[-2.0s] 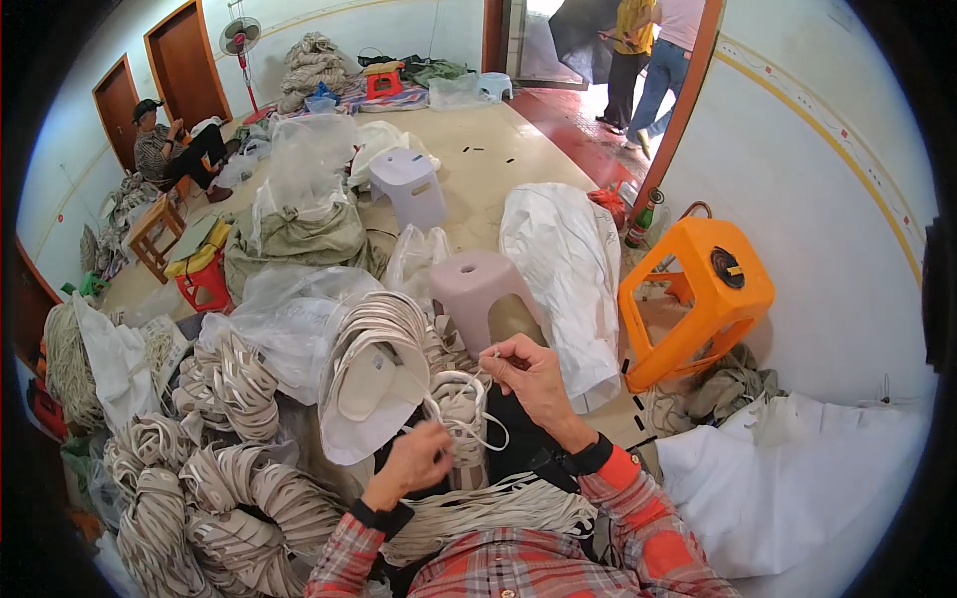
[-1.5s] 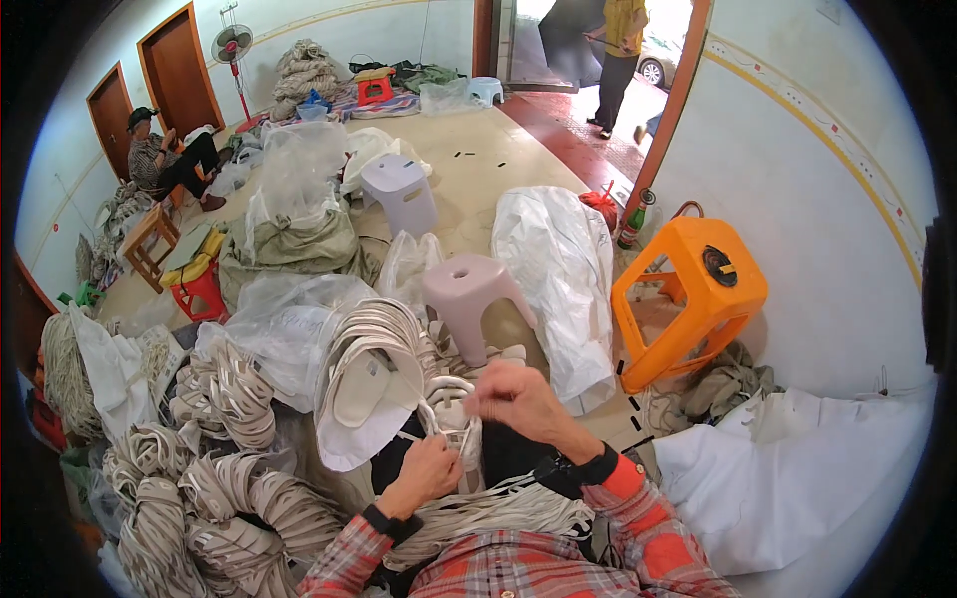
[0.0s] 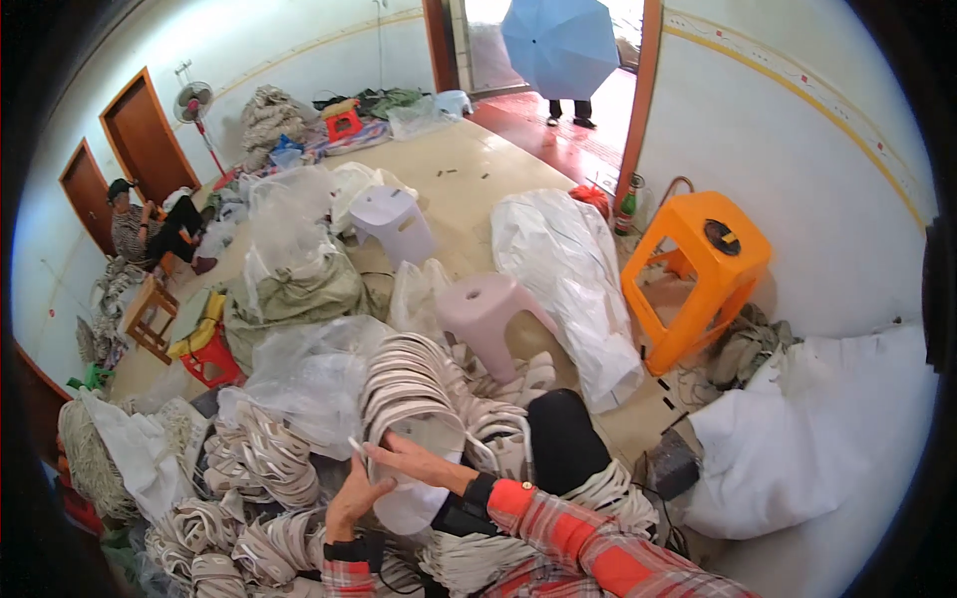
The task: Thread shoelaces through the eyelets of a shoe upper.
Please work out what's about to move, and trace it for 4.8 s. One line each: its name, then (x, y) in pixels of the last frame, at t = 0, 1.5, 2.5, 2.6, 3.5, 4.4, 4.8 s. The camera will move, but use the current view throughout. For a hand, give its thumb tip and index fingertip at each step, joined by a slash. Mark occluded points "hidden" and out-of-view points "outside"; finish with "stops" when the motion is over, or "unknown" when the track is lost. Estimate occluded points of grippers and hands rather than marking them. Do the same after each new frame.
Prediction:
beige shoe upper: (411, 478) (495, 431) (499, 471) (491, 478) (505, 492) (506, 478) (501, 483)
left hand: (380, 471)/(368, 448) (459, 500)/(469, 494) (456, 508)/(450, 502) (454, 513)/(448, 509) (483, 457)/(454, 424) (482, 444)/(462, 429) (490, 446)/(469, 432)
right hand: (381, 453)/(383, 445) (478, 418)/(475, 414) (473, 422)/(470, 411) (469, 424)/(469, 414) (496, 389)/(491, 385) (509, 421)/(495, 419) (517, 424)/(502, 422)

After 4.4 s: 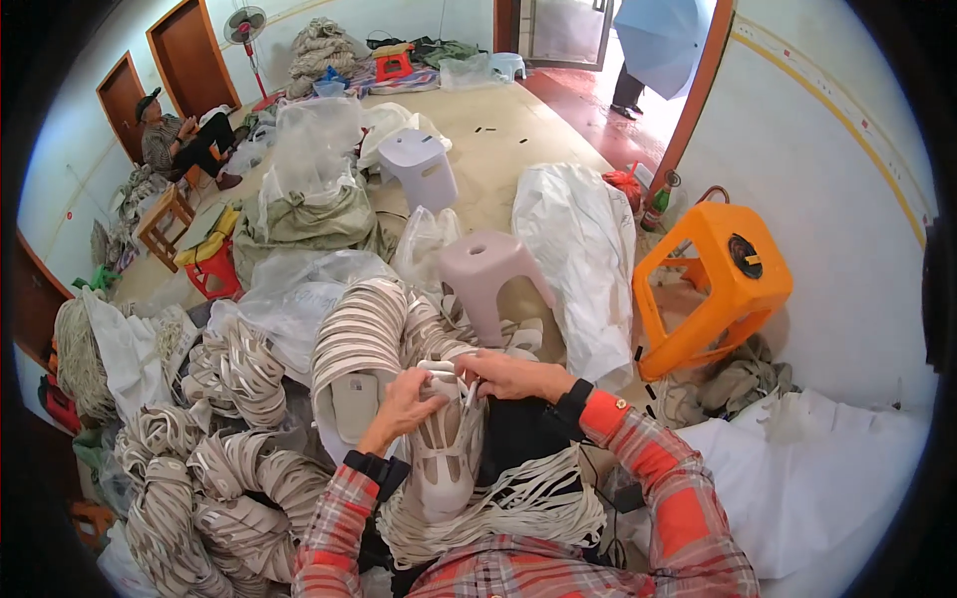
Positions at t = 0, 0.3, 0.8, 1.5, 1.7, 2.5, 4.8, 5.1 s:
beige shoe upper: (446, 441) (446, 443) (464, 443) (453, 419) (451, 434) (437, 441) (450, 435) (439, 437)
cream flat shoelace: hidden hidden hidden hidden hidden hidden (444, 508) (436, 453)
left hand: (446, 401)/(431, 382) (453, 406)/(437, 386) (470, 410)/(472, 377) (463, 402)/(454, 378) (456, 434)/(424, 394) (419, 448)/(404, 417) (285, 517)/(290, 506) (412, 467)/(414, 452)
right hand: (478, 385)/(464, 378) (486, 389)/(470, 383) (471, 394)/(452, 378) (473, 390)/(456, 373) (464, 373)/(453, 351) (452, 418)/(447, 413) (554, 445)/(548, 434) (469, 448)/(469, 444)

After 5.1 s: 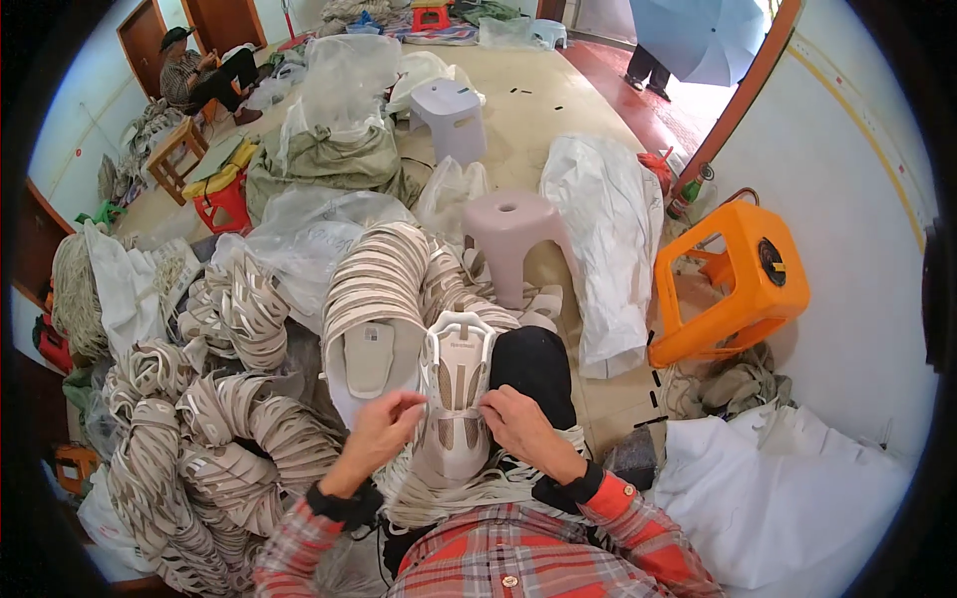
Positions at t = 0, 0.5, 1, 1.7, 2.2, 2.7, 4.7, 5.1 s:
cream flat shoelace: (453, 413) (463, 410) (467, 414) (452, 412) (520, 413) (544, 402) (488, 386) (512, 312)
left hand: (426, 426)/(429, 409) (450, 405)/(450, 381) (449, 412)/(450, 396) (324, 334)/(322, 335) (240, 326)/(237, 321) (287, 357)/(312, 345) (492, 404)/(503, 391) (478, 465)/(489, 452)
right hand: (488, 411)/(488, 407) (483, 412)/(484, 406) (487, 412)/(480, 404) (530, 448)/(521, 423) (719, 412)/(704, 400) (640, 385)/(625, 371) (501, 383)/(501, 378) (617, 276)/(595, 267)

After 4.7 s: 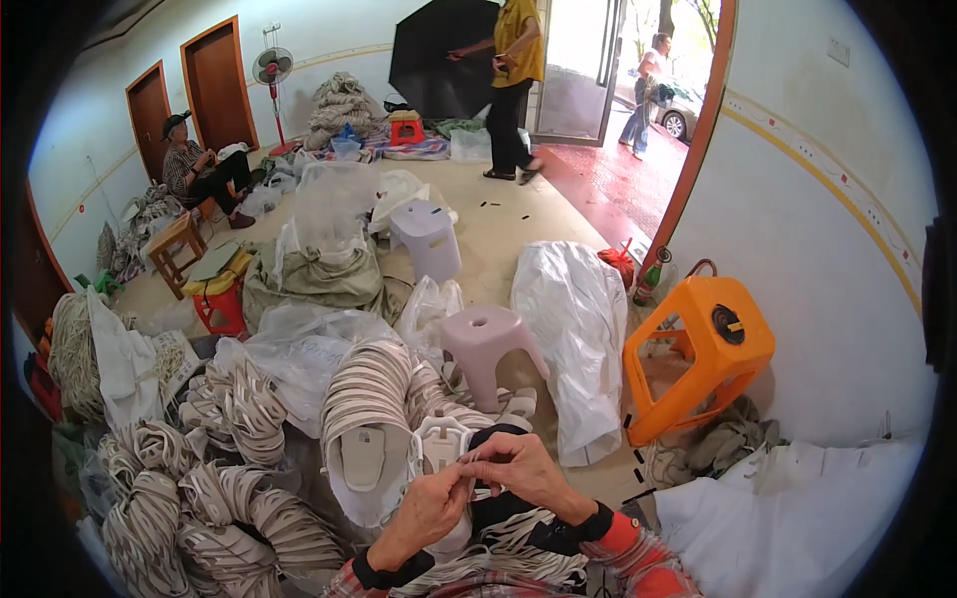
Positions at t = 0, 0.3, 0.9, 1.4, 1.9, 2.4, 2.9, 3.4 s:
beige shoe upper: (443, 471) (442, 481) (434, 491) (440, 490) (432, 496) (445, 480) (444, 479) (436, 476)
cream flat shoelace: (461, 469) (470, 410) (472, 377) (605, 417) (468, 498) (464, 481) (455, 494) (455, 496)
left hand: (465, 484)/(473, 473) (462, 540)/(470, 528) (442, 492)/(437, 486) (455, 504)/(440, 484) (278, 436)/(301, 450) (452, 478)/(457, 480) (452, 485)/(459, 485) (450, 486)/(451, 492)
right hand: (470, 466)/(470, 463) (546, 375)/(531, 370) (705, 353)/(687, 345) (801, 344)/(784, 332) (837, 352)/(822, 338) (483, 473)/(484, 469) (465, 502)/(466, 494) (469, 502)/(470, 501)

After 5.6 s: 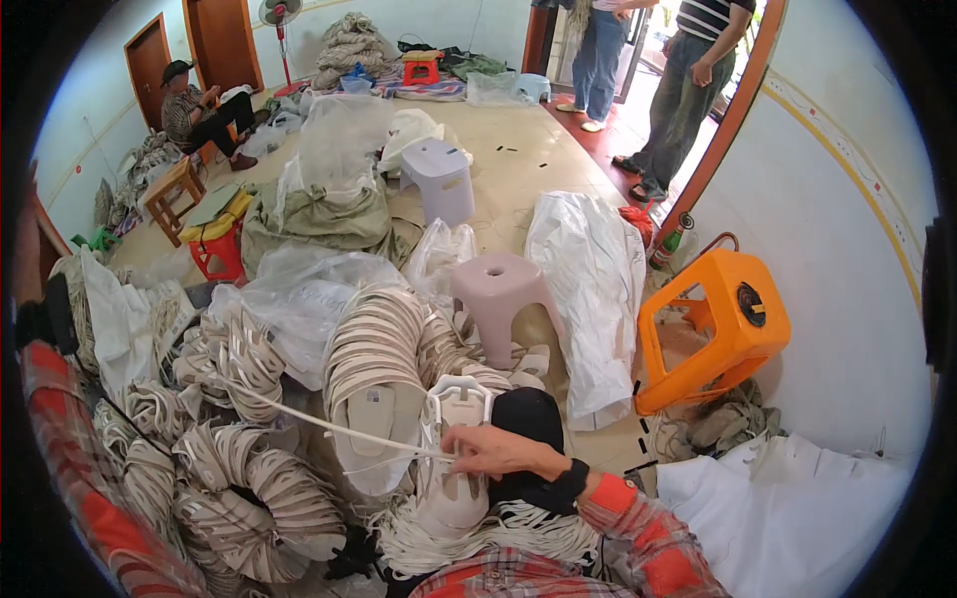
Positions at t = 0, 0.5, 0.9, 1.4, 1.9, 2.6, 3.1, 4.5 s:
beige shoe upper: (456, 453) (456, 465) (453, 454) (470, 408) (470, 408) (464, 420) (477, 394) (455, 457)
cream flat shoelace: (374, 438) (426, 436) (446, 429) hidden hidden (457, 426) hidden (443, 449)
right hand: (447, 457)/(453, 457) (385, 396)/(392, 412) (440, 362)/(431, 353) (418, 424)/(412, 418) (375, 500)/(385, 504) (412, 246)/(420, 222) (394, 366)/(393, 372) (451, 456)/(448, 458)

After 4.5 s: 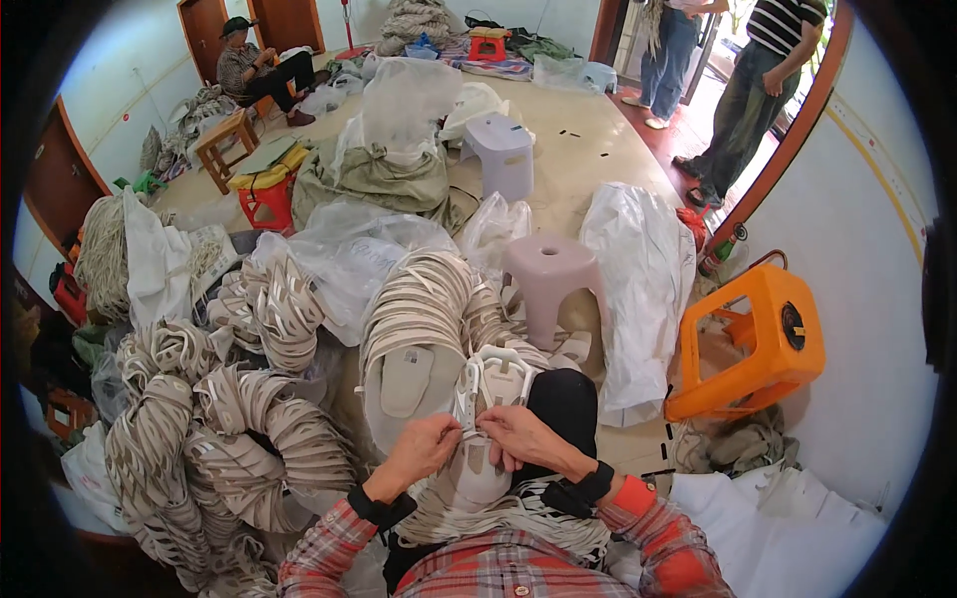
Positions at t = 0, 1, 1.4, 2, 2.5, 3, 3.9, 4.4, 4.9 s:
beige shoe upper: (486, 429) (488, 422) (489, 431) (489, 420) (489, 422) (504, 421) (492, 422) (488, 429) (486, 420)
cream flat shoelace: (476, 419) (475, 430) (477, 427) (491, 409) (496, 404) (538, 430) (529, 451) (510, 414) (487, 418)
left hand: (455, 433)/(455, 427) (467, 440)/(461, 448) (469, 440)/(468, 450) (472, 444)/(468, 433) (471, 437)/(463, 434) (453, 440)/(457, 448) (492, 414)/(504, 399) (472, 428)/(480, 414) (430, 407)/(427, 401)
right hand: (484, 427)/(478, 429) (488, 433)/(476, 429) (481, 427)/(478, 434) (528, 363)/(529, 349) (585, 343)/(575, 333) (786, 397)/(786, 391) (647, 402)/(658, 403) (504, 442)/(508, 430) (524, 427)/(525, 423)

